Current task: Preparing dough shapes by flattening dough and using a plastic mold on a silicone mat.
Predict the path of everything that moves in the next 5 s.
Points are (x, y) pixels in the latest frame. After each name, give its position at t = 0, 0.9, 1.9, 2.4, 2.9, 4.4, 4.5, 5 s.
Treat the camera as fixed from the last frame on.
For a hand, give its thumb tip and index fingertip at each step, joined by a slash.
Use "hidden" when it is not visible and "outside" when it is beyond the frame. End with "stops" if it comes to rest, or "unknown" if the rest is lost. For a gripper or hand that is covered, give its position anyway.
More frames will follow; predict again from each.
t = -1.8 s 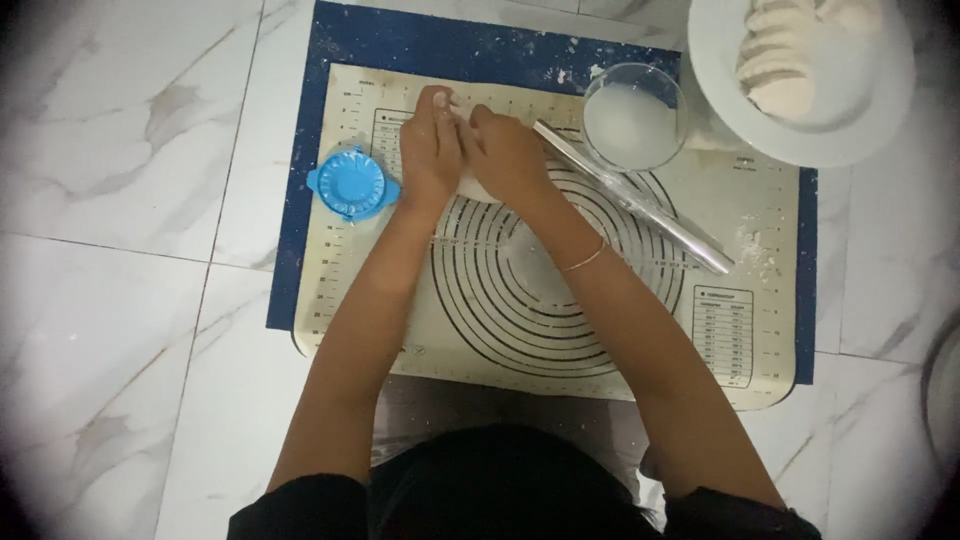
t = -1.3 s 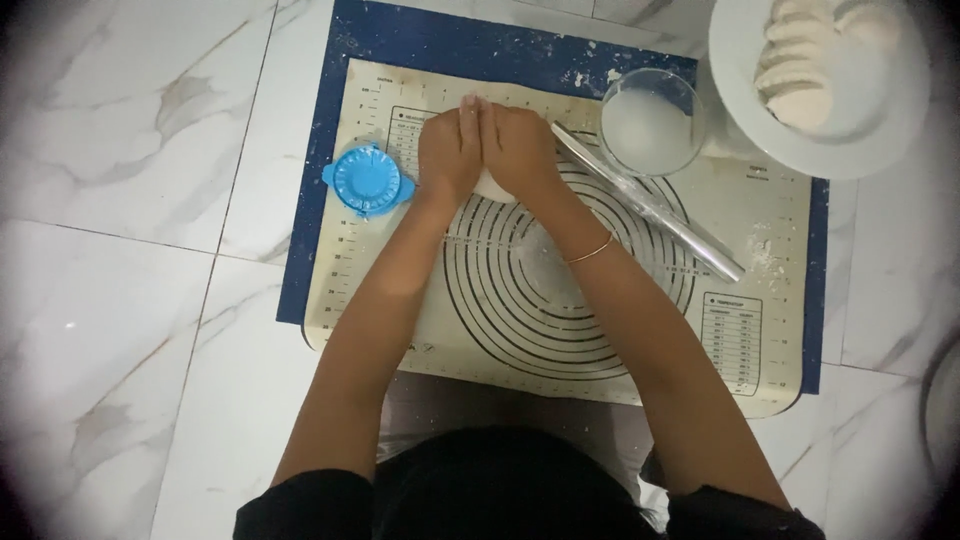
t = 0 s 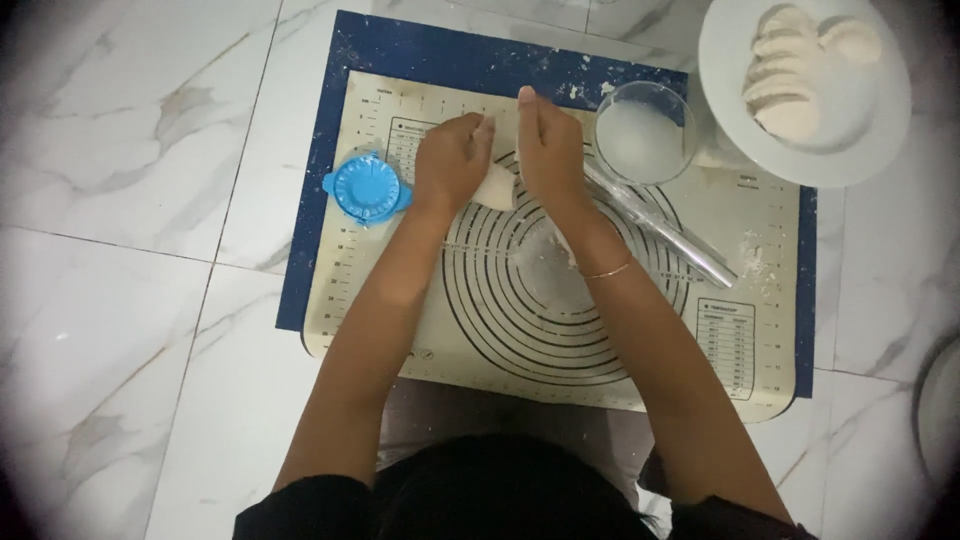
small rough lump of dough: (564, 243) (572, 228) (562, 212) (561, 210) hidden (545, 227) (545, 227) (568, 201)
left hand: (490, 121)/(489, 133) (534, 176)/(508, 156) (528, 170)/(512, 161) (527, 172)/(511, 163) (527, 172)/(513, 164) (525, 175)/(512, 166) (525, 176)/(512, 167) (518, 155)/(511, 143)
right hand: (532, 93)/(521, 137) (588, 223)/(602, 219) (558, 193)/(569, 193) (560, 191)/(567, 199) (575, 198)/(583, 208) (531, 209)/(552, 223) (532, 209)/(552, 221) (554, 182)/(559, 201)

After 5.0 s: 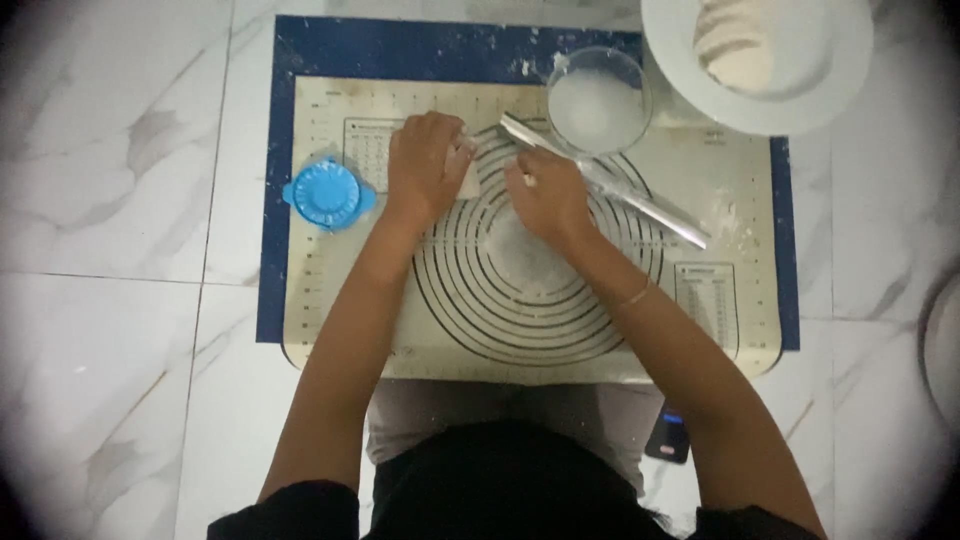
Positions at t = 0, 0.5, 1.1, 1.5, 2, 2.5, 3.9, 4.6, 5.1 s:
small rough lump of dough: (530, 181) hidden hidden hidden hidden hidden (546, 212) hidden hidden
left hand: (469, 141)/(462, 129) (441, 115)/(434, 102) (426, 118)/(433, 103) (427, 117)/(431, 103) (423, 114)/(434, 107) (423, 115)/(427, 97) (413, 112)/(423, 101) (418, 115)/(432, 114) (413, 115)/(428, 105)
right hand: (510, 164)/(519, 182) (465, 191)/(479, 197) (466, 184)/(478, 197) (502, 131)/(512, 162) (511, 172)/(518, 193) (547, 185)/(549, 204) (534, 220)/(545, 200) (488, 228)/(499, 241) (486, 218)/(501, 236)

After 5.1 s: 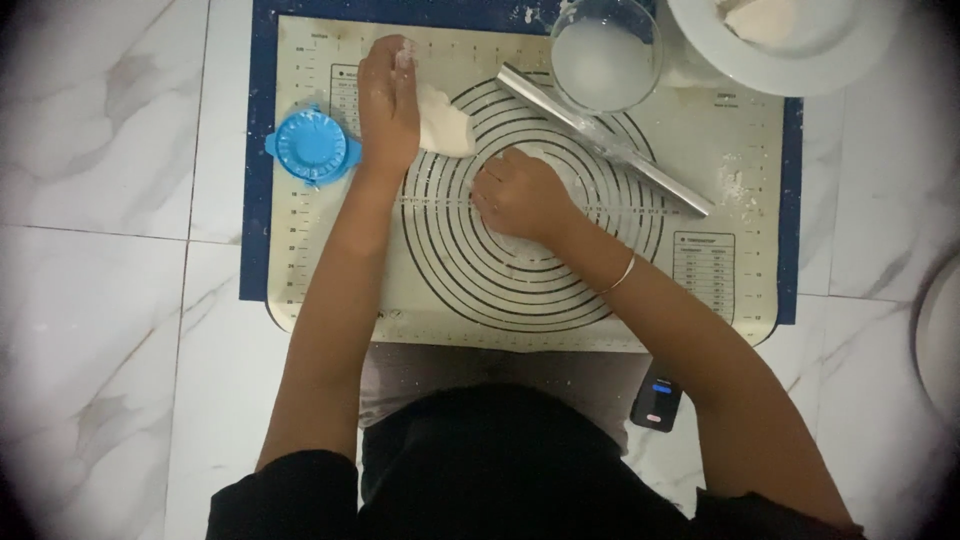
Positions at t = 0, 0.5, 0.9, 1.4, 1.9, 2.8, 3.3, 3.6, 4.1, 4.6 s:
small rough lump of dough: hidden hidden hidden (515, 199) (490, 208) (476, 187) (528, 141) (554, 145) (506, 168) (484, 160)
left hand: (399, 59)/(417, 50) (380, 59)/(403, 55) (407, 85)/(434, 81) (424, 108)/(440, 88) (414, 106)/(430, 85) (401, 103)/(421, 91) (401, 100)/(428, 86) (492, 106)/(515, 106) (491, 117)/(501, 143) (475, 103)/(481, 141)
right hand: (477, 178)/(493, 198) (473, 177)/(495, 199) (498, 151)/(528, 173) (528, 168)/(521, 171) (463, 211)/(483, 190) (458, 170)/(479, 183) (514, 146)/(519, 147) (539, 106)/(541, 119) (590, 131)/(573, 133) (496, 205)/(561, 158)

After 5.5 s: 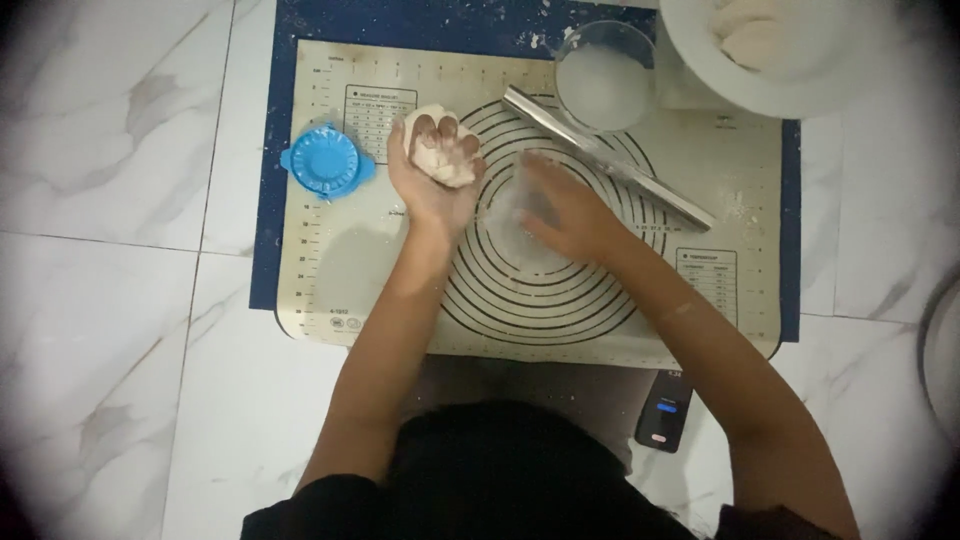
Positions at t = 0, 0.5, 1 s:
left hand: (399, 117)/(428, 145) (392, 122)/(425, 122) (398, 120)/(424, 121)
right hand: (521, 220)/(519, 167) (506, 287)/(486, 233) (555, 250)/(568, 212)

